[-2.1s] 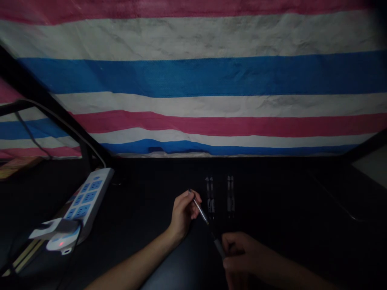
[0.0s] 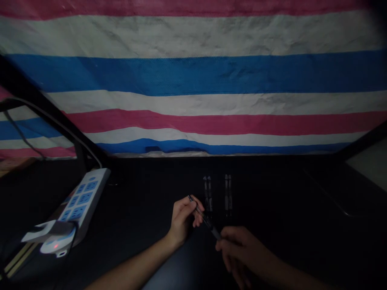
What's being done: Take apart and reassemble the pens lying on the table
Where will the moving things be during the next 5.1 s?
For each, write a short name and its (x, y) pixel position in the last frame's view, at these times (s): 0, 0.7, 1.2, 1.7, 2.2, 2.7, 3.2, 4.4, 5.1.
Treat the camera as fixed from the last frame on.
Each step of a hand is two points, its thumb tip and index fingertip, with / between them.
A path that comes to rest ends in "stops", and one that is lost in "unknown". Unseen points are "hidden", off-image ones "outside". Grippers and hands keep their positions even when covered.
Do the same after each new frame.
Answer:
clear pen with gray grip: (207, 221) (208, 218) (209, 214) (203, 199) (202, 205) (201, 201) (200, 200) (207, 189) (206, 190)
left hand: (197, 200)/(203, 209) (198, 202)/(204, 210) (202, 202)/(209, 205) (202, 194)/(194, 172) (203, 194)/(198, 177) (202, 191)/(197, 177) (201, 190)/(196, 175) (215, 216)/(220, 201) (211, 206)/(215, 195)
right hand: (216, 240)/(218, 248) (216, 238)/(220, 251) (219, 230)/(217, 246) (221, 221)/(219, 235) (223, 228)/(220, 243) (223, 228)/(222, 241) (223, 229)/(221, 241) (230, 218)/(219, 207) (230, 216)/(224, 217)

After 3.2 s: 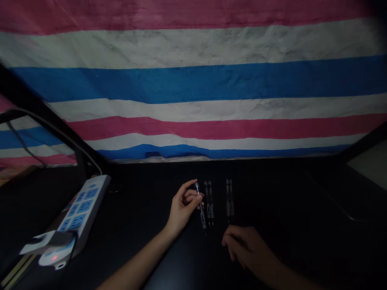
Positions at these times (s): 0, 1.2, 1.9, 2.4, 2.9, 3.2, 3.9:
clear pen with gray grip: (201, 207) (208, 195) stops
clear pen with gray grip: (228, 201) (228, 201) (229, 198) (243, 203) (213, 227) (213, 228) (215, 231)
left hand: (202, 196)/(196, 181) (217, 223)/(221, 208) (213, 213)/(217, 201) (212, 208)/(213, 214) (202, 205)/(206, 226) (199, 206)/(207, 225) (205, 210)/(211, 225)
right hand: (226, 237)/(224, 249) (233, 225)/(221, 214) (232, 223)/(227, 224) (253, 216)/(256, 213) (228, 253)/(215, 243) (225, 246)/(214, 254) (222, 257)/(225, 260)

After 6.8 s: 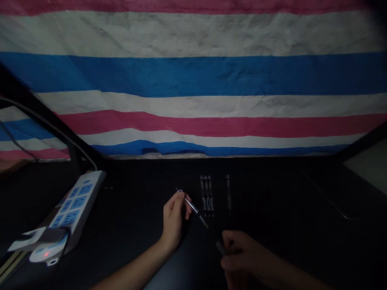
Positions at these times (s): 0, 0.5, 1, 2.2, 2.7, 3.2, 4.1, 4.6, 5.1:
clear pen with gray grip: (202, 220) (206, 226) (209, 228) (210, 228) (209, 226) (209, 224) (210, 224) (208, 226) (210, 228)
left hand: (183, 191)/(191, 201) (195, 200)/(199, 212) (202, 206)/(204, 218) (203, 205)/(207, 217) (201, 204)/(206, 216) (201, 204)/(205, 215) (200, 207)/(206, 215) (197, 211)/(206, 217) (199, 212)/(208, 221)
right hand: (219, 262)/(224, 252) (219, 263)/(225, 253) (218, 255)/(224, 248) (219, 235)/(219, 254) (218, 235)/(218, 251) (217, 239)/(221, 246) (218, 241)/(226, 257) (222, 235)/(219, 258) (221, 237)/(226, 263)

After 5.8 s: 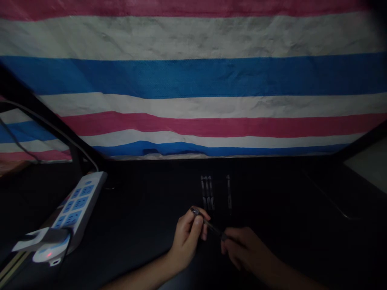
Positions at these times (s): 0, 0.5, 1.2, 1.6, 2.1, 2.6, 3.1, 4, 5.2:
clear pen with gray grip: (210, 225) (210, 217) (205, 217) (202, 213) (201, 210) (198, 197) (200, 197) stops
clear pen with gray grip: (229, 195) (229, 195) (229, 195) (229, 195) (229, 195) (229, 195) (229, 195) (240, 205) (211, 230)
left hand: (201, 215)/(209, 219) (206, 211)/(209, 202) (203, 202)/(198, 187) (201, 198)/(197, 184) (199, 195)/(196, 181) (194, 191)/(189, 172) (197, 210)/(207, 190) (193, 204)/(197, 200) (191, 227)/(195, 248)
right hand: (222, 240)/(225, 256) (220, 233)/(218, 246) (221, 234)/(219, 244) (221, 233)/(219, 243) (221, 233)/(219, 244) (221, 234)/(219, 245) (242, 217)/(222, 205) (241, 206)/(238, 205) (229, 225)/(229, 242)

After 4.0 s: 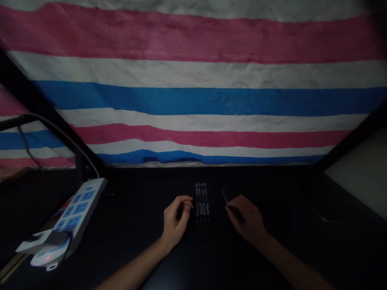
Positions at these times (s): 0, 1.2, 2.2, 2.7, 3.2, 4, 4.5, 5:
clear pen with gray grip: (229, 205) (203, 226) (205, 230) (205, 231) (203, 225) (205, 216) (204, 220) (202, 224)
left hand: (189, 206)/(193, 203) (186, 226)/(190, 246) (186, 230)/(191, 250) (188, 228)/(192, 249) (186, 225)/(191, 246) (180, 214)/(185, 234) (184, 217)/(188, 238) (185, 219)/(189, 239)
right hand: (231, 207)/(228, 207) (220, 223)/(220, 240) (230, 234)/(229, 248) (233, 233)/(230, 245) (230, 225)/(228, 240) (243, 216)/(242, 218) (231, 224)/(230, 223) (225, 232)/(221, 233)

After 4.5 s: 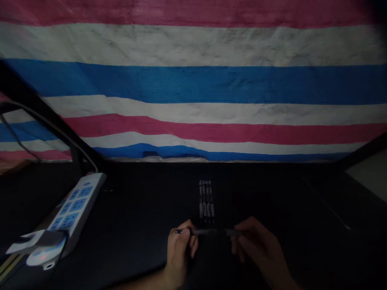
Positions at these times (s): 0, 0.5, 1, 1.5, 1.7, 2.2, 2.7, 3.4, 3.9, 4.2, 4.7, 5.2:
clear pen with gray grip: (209, 232) (208, 236) (208, 239) (208, 239) (208, 238) (208, 233) (193, 212) (193, 211) (194, 215) (194, 213) (193, 213) (195, 205)
left hand: (186, 225)/(191, 247) (187, 227)/(192, 249) (189, 229)/(193, 252) (189, 229)/(193, 252) (189, 228)/(193, 252) (193, 226)/(198, 239) (192, 200)/(186, 182) (193, 198)/(189, 185) (194, 200)/(191, 187) (194, 200)/(189, 185) (193, 199)/(189, 186) (193, 196)/(190, 179)
right hand: (241, 234)/(239, 232) (233, 242)/(229, 242) (233, 245)/(230, 251) (232, 247)/(230, 251) (230, 250)/(228, 246) (226, 241)/(227, 254) (226, 238)/(221, 242) (227, 227)/(222, 234) (228, 221)/(223, 228) (228, 221)/(223, 227) (232, 216)/(226, 223) (230, 220)/(224, 228)

